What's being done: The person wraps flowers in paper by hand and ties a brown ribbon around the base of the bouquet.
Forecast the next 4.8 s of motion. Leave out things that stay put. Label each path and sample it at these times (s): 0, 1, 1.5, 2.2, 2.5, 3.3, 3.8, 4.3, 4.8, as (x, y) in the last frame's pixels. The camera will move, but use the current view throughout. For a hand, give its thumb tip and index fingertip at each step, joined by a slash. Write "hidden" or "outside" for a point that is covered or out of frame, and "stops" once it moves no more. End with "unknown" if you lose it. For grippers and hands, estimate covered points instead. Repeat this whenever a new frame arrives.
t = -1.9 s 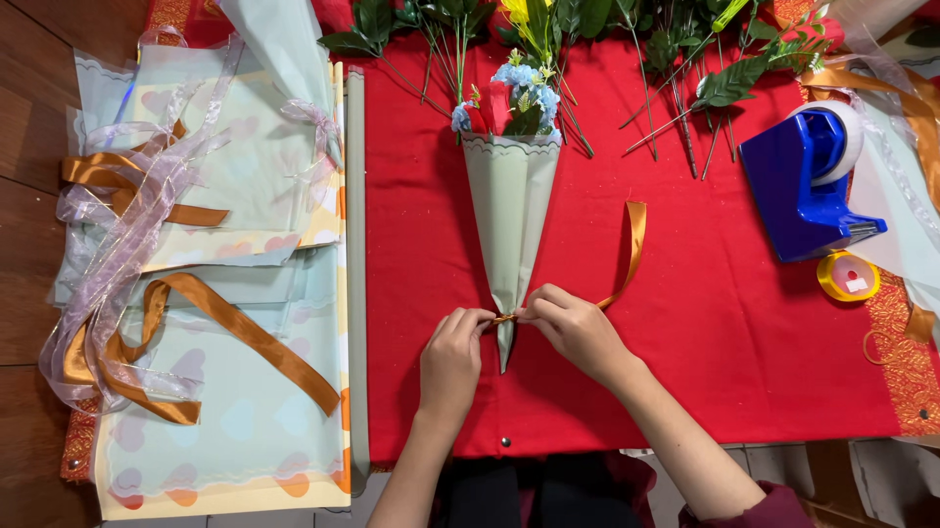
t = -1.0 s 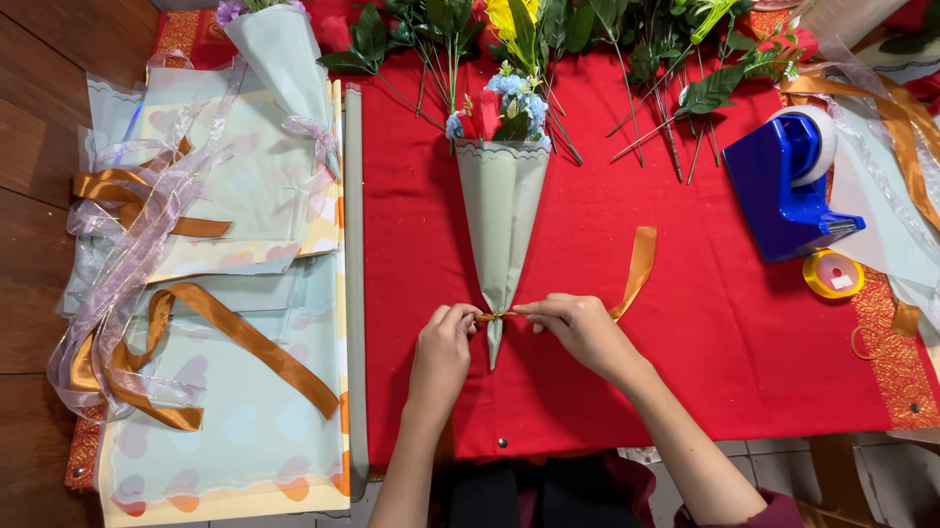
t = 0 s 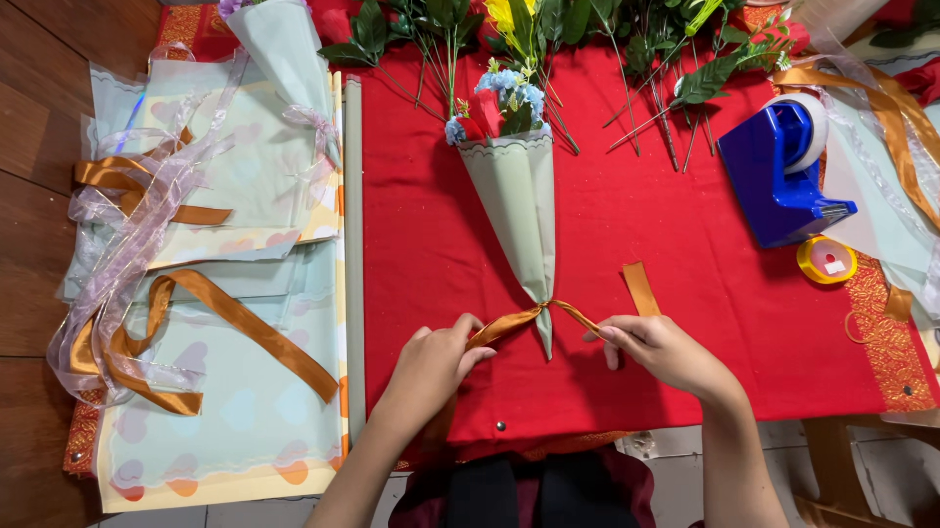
red and blue flower bouquet in pale green paper cone: (513, 197) (517, 145) (518, 152) (518, 156) (519, 156) (525, 160) (529, 161) (519, 181) (519, 200)
brown satin ribbon: (542, 307) (557, 214) (561, 203) (570, 215) (563, 213) (576, 236) (587, 237) (589, 290) (566, 303)
left hand: (487, 356)/(483, 330) (538, 154)/(561, 153) (582, 215)/(572, 212) (558, 211)/(577, 213) (552, 197)/(574, 204) (557, 223)/(575, 240) (579, 223)/(586, 236) (582, 276)/(580, 299) (566, 292)/(557, 294)
right hand: (609, 329)/(590, 344) (577, 184)/(587, 174) (556, 193)/(555, 195) (581, 207)/(578, 190) (566, 208)/(570, 197) (580, 215)/(572, 207) (590, 211)/(596, 210) (595, 281)/(597, 279) (588, 303)/(585, 293)

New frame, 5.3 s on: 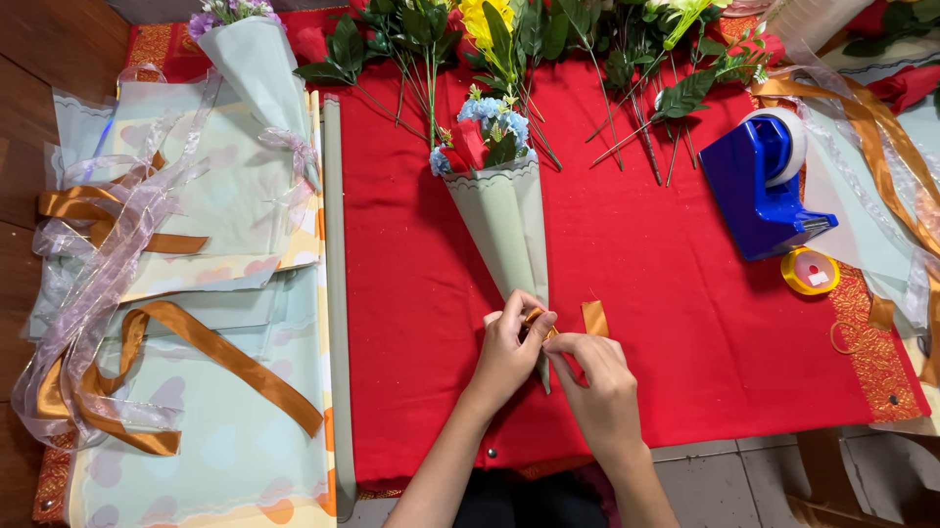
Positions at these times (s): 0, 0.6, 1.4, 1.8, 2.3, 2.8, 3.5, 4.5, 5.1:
red and blue flower bouquet in pale green paper cone: (502, 220) (498, 218) (498, 217) (502, 216) (504, 216) (512, 216) (514, 217) (517, 241) (518, 238)
brown satin ribbon: (543, 326) (536, 327) (531, 318) (536, 320) (542, 311) (566, 328) (563, 333) (562, 361) (562, 362)
left hand: (554, 314)/(544, 319) (553, 325)/(529, 311) (547, 314)/(524, 321) (522, 308)/(505, 321) (550, 335)/(514, 307) (398, 369)/(427, 317) (546, 343)/(549, 337) (506, 375)/(498, 375) (541, 366)/(561, 390)
right hand: (549, 352)/(549, 349) (549, 341)/(547, 325) (546, 318)/(532, 296) (558, 322)/(556, 302) (561, 331)/(564, 308) (660, 317)/(680, 284) (576, 333)/(576, 330) (614, 355)/(604, 349) (593, 358)/(583, 362)

